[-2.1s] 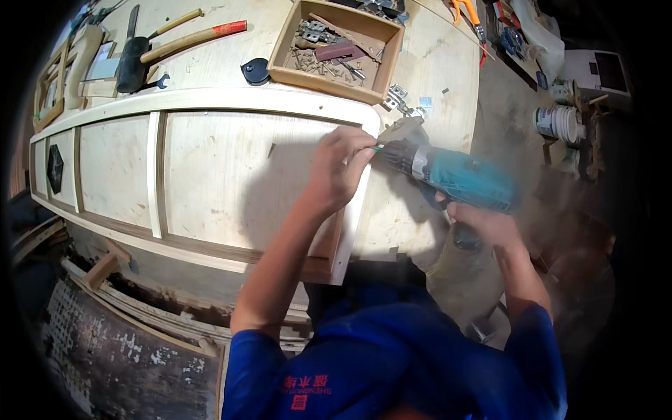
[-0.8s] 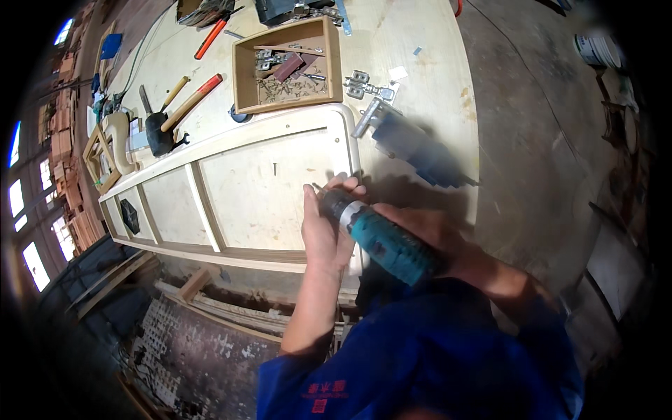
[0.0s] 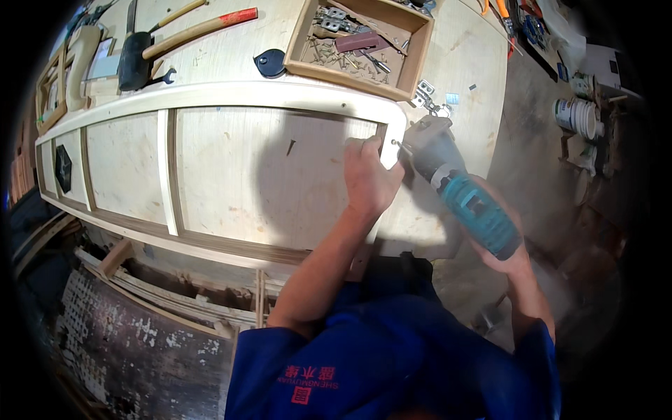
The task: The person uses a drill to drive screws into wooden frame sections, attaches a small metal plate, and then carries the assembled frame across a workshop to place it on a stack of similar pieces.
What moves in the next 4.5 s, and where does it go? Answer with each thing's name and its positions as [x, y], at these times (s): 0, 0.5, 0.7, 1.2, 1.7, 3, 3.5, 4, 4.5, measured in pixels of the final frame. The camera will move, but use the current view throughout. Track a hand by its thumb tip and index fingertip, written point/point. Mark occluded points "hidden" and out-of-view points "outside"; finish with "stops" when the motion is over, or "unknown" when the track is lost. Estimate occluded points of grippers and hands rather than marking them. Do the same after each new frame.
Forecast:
teal cordless drill: [469, 208] [474, 203] [476, 202] [477, 205] [498, 191] [462, 184] [459, 176] [444, 179] [456, 180]
left hand: [399, 158]/[385, 143] [400, 154]/[386, 143] [401, 153]/[383, 144] [397, 162]/[380, 146] [404, 157]/[373, 155] [409, 165]/[377, 159] [410, 167]/[381, 158] [412, 167]/[387, 153] [296, 144]/[294, 141]
right hand: [473, 227]/[476, 177] [476, 225]/[478, 174] [477, 224]/[478, 173] [479, 227]/[479, 176] [495, 210]/[492, 193] [475, 206]/[453, 149] [470, 198]/[449, 141] [470, 193]/[435, 137] [473, 209]/[448, 148]

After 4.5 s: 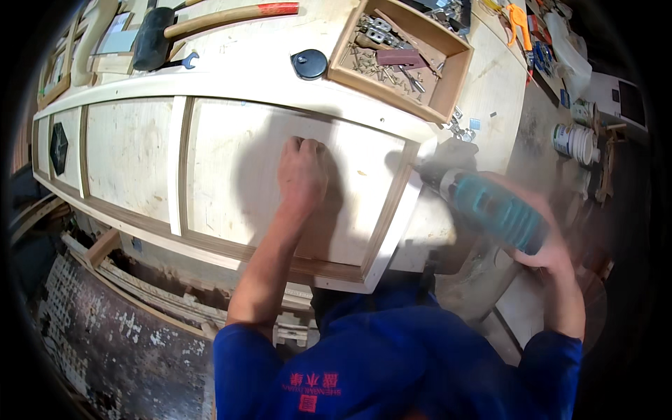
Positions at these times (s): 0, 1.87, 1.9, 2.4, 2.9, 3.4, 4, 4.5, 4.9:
teal cordless drill: [489, 207] [450, 133] [450, 133] [463, 129] [474, 138] [467, 129] [464, 137] [462, 142] [455, 143]
left hand: [323, 150]/[319, 147] [385, 131]/[378, 127] [378, 132]/[363, 120] [331, 109]/[315, 85] [338, 109]/[324, 85] [241, 93]/[224, 79] [244, 94]/[225, 71] [245, 97]/[225, 71] [240, 96]/[222, 74]
right hand: [500, 233]/[486, 177] [474, 162]/[438, 113] [472, 159]/[435, 112] [485, 162]/[464, 124] [493, 169]/[480, 141] [488, 160]/[474, 141] [481, 175]/[475, 141] [476, 178]/[465, 136] [470, 181]/[442, 122]

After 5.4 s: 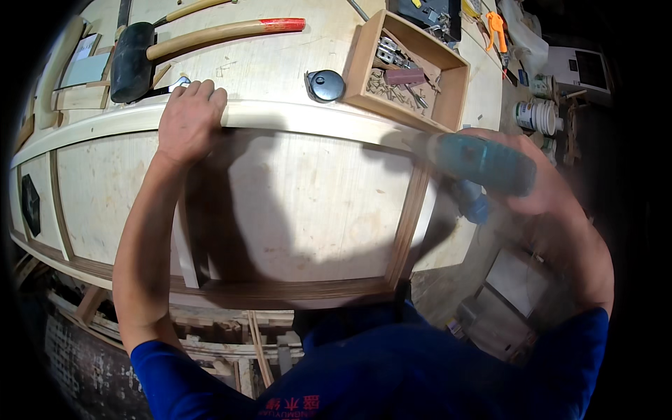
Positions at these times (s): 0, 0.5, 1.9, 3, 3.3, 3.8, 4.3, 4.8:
teal cordless drill: [479, 162] [459, 162] [178, 239] [67, 249] [76, 252] [90, 256] [102, 236] [94, 201]
small metal screw: hidden hidden hidden [52, 204] [58, 205] [72, 193] [108, 157] [117, 133]
left hand: [216, 111]/[217, 106] [246, 134]/[222, 104] [47, 239]/[47, 235] [47, 198]/[50, 190] [53, 196]/[55, 190] [66, 186]/[71, 179] [102, 150]/[108, 145] [115, 131]/[122, 130]
right hand: [496, 188]/[463, 143] [487, 176]/[458, 142] [192, 276]/[184, 252] [71, 277]/[69, 249] [80, 279]/[78, 259] [90, 283]/[90, 230] [100, 262]/[106, 200] [89, 230]/[103, 165]

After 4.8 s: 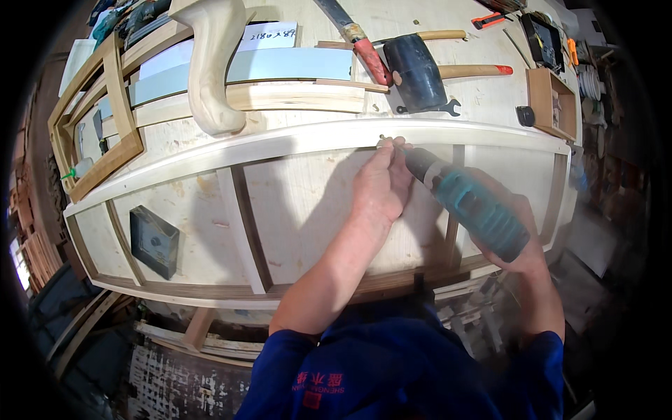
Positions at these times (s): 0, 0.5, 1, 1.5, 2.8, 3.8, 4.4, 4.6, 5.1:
teal cordless drill: [470, 206] [453, 159] [463, 143] [463, 127] [484, 120] [478, 192] [448, 162] [448, 148] [449, 161]
small metal screw: [391, 142] [385, 142] [378, 142] [377, 141] hidden hidden hidden hidden hidden
left hand: [389, 140]/[396, 139] [372, 154]/[363, 136] [336, 135]/[335, 129] [330, 133]/[335, 124] [107, 219]/[111, 218] [86, 196]/[84, 192] [246, 198]/[240, 171] [330, 143]/[333, 123] [359, 134]/[348, 117]
right hand: [473, 231]/[471, 174] [470, 183]/[439, 131] [474, 178]/[471, 142] [481, 169]/[466, 140] [496, 140]/[488, 102] [471, 199]/[471, 182] [445, 210]/[446, 179] [449, 199]/[449, 171] [468, 210]/[453, 174]

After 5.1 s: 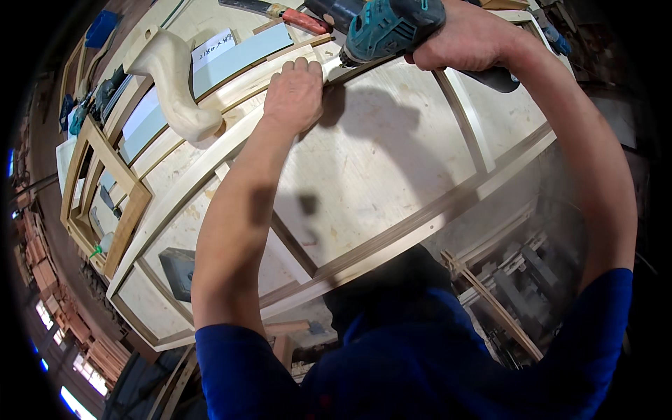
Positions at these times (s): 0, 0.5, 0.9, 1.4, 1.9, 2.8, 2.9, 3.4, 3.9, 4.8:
teal cordless drill: [386, 28] [395, 28] [403, 37] [394, 36] [393, 38] [444, 86] [410, 127] [302, 241] [266, 236] [143, 239]
small metal screw: hidden hidden hidden hidden hidden hidden hidden hidden [195, 257] [160, 222]
left hand: [329, 86]/[312, 77] [335, 88]/[318, 78] [330, 87]/[325, 82] [330, 93]/[324, 83] [338, 96]/[329, 81] [206, 271]/[200, 272] [206, 280]/[201, 283] [196, 285]/[195, 279] [188, 259]/[186, 254] [161, 220]/[160, 214]
right hand: [433, 55]/[404, 43] [432, 52]/[411, 35] [436, 47]/[420, 22] [423, 49]/[371, 30] [413, 43]/[369, 27] [463, 115]/[439, 81] [431, 155]/[396, 112] [327, 263]/[275, 225] [285, 265]/[249, 225] [155, 248]/[132, 231]

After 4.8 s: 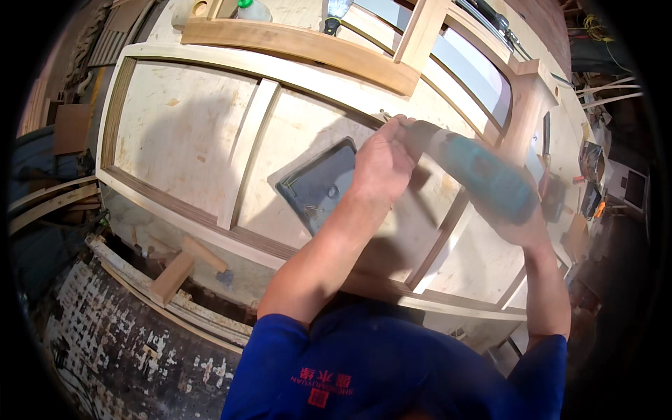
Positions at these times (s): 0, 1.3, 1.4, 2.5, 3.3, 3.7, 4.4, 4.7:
teal cordless drill: [478, 173] [437, 112] [440, 115] [440, 104] [426, 90] [473, 144] [449, 253] [410, 229]
small metal screw: [388, 117] [375, 108] [374, 107] hidden hidden hidden hidden hidden
left hand: [395, 120]/[408, 120] [391, 121]/[406, 121] [390, 123]/[406, 128] [357, 104]/[358, 98] [367, 111]/[371, 104] [329, 185]/[335, 176] [332, 198]/[333, 197] [279, 151]/[288, 150]
right hand: [483, 201]/[478, 148] [465, 144]/[435, 101] [463, 142]/[435, 103] [466, 125]/[445, 103] [449, 108]/[423, 86] [477, 175]/[458, 116] [433, 278]/[448, 233] [386, 261]/[403, 210]

